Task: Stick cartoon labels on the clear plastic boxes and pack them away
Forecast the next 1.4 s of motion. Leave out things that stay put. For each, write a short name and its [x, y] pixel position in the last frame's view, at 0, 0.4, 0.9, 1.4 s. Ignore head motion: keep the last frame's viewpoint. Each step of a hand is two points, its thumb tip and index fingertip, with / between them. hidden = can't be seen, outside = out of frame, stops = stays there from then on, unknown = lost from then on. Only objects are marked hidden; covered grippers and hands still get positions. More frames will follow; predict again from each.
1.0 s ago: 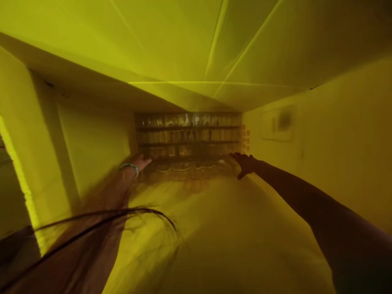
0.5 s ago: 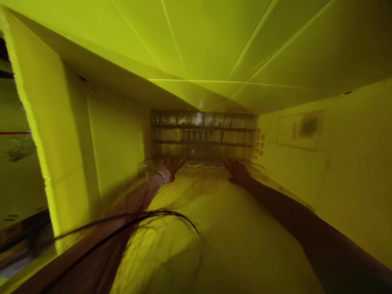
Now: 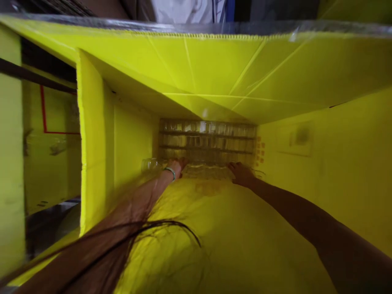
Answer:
long stack of clear plastic boxes: [207, 171] [226, 158] hidden hidden
left hand: [181, 175]/[187, 166] [187, 163]/[200, 144] unknown
right hand: [234, 180]/[226, 164] [265, 174]/[256, 150] unknown

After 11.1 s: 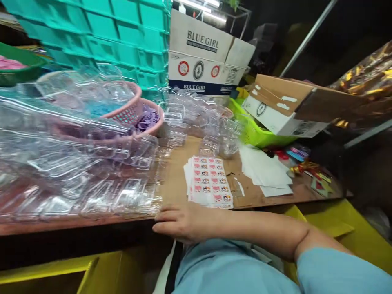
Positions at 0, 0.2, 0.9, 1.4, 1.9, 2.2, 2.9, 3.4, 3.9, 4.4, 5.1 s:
cartoon sticker sheet: [209, 180] [209, 180] [221, 179] [227, 174] [227, 173] [223, 175] [240, 170] stops
cartoon label: hidden hidden hidden hidden [232, 178] [246, 158] [261, 158] [269, 132] [263, 124] [270, 120] [256, 167]
clear plastic box: hidden hidden hidden hidden hidden hidden [248, 138] [249, 135] [249, 135] [254, 137] [248, 174]
right hand: [166, 232]/[155, 228] [206, 216]/[202, 188] [231, 201]/[224, 194] [227, 190]/[221, 182] [229, 179]/[223, 178] [245, 160]/[239, 156] [257, 156]/[253, 158] [251, 146]/[263, 136] [239, 149]/[260, 129] [249, 144]/[262, 127] [255, 165]/[252, 169]

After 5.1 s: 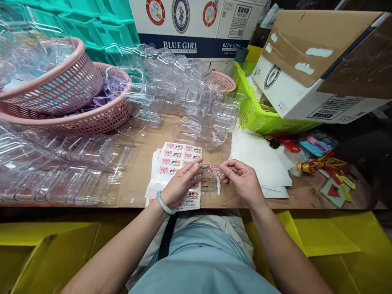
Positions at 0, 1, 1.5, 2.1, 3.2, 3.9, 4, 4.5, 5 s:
cartoon sticker sheet: [179, 173] [179, 173] [179, 173] [179, 173] [158, 180] [159, 178] [160, 177] [166, 173] [172, 177]
cartoon label: [216, 171] [211, 177] [210, 177] [217, 174] [256, 155] stops
clear plastic box: [207, 178] [208, 179] [208, 179] [216, 174] [260, 152] stops
left hand: [200, 165]/[205, 160] [201, 165]/[205, 163] [207, 168]/[206, 163] [220, 172]/[216, 160] [141, 187]/[142, 189] [147, 186]/[151, 179] [148, 185]/[148, 176] [156, 184]/[163, 183] [162, 183]/[169, 191]
right hand: [221, 167]/[221, 170] [213, 175]/[215, 177] [213, 174]/[213, 177] [228, 174]/[226, 162] [156, 217]/[153, 191] [171, 201]/[158, 194] [170, 203]/[159, 194] [161, 194]/[155, 175] [174, 178]/[168, 170]

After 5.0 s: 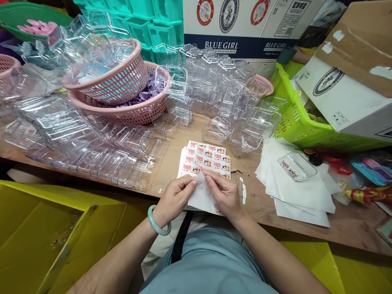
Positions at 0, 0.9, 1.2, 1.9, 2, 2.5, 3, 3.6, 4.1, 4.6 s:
cartoon sticker sheet: [207, 177] [209, 189] stops
cartoon label: [206, 171] [261, 158] [292, 121] [266, 146] [264, 149] [233, 177] [229, 177] [228, 177] [228, 177] [273, 197]
clear plastic box: hidden [259, 132] [265, 133] [237, 168] [233, 172] [229, 180] [227, 180] [226, 179] [227, 177] [271, 194]
left hand: [197, 182]/[201, 190] [232, 160]/[232, 154] [241, 145]/[256, 132] [227, 169]/[227, 154] [223, 170]/[222, 159] [219, 172]/[220, 163] [218, 173]/[220, 163] [219, 172]/[220, 163] [228, 177]/[222, 165] [259, 198]/[255, 177]
right hand: [209, 179]/[203, 170] [258, 159]/[255, 158] [259, 148]/[292, 127] [242, 171]/[266, 148] [247, 172]/[262, 152] [241, 176]/[238, 181] [236, 176]/[234, 182] [234, 175]/[233, 179] [240, 174]/[244, 178] [285, 196]/[283, 181]

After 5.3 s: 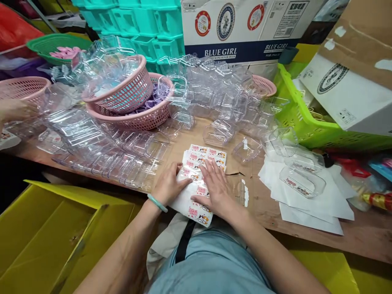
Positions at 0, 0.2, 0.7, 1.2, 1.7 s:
cartoon sticker sheet: [196, 189] [191, 189] [204, 181] stops
left hand: [190, 178]/[185, 169] [180, 178]/[176, 175] [194, 176]/[197, 177] [197, 180]/[198, 178] [197, 184]/[199, 182]
right hand: [196, 193]/[200, 168] [192, 197]/[197, 167] [193, 178]/[190, 171] [194, 181]/[192, 172] [196, 182]/[193, 173]

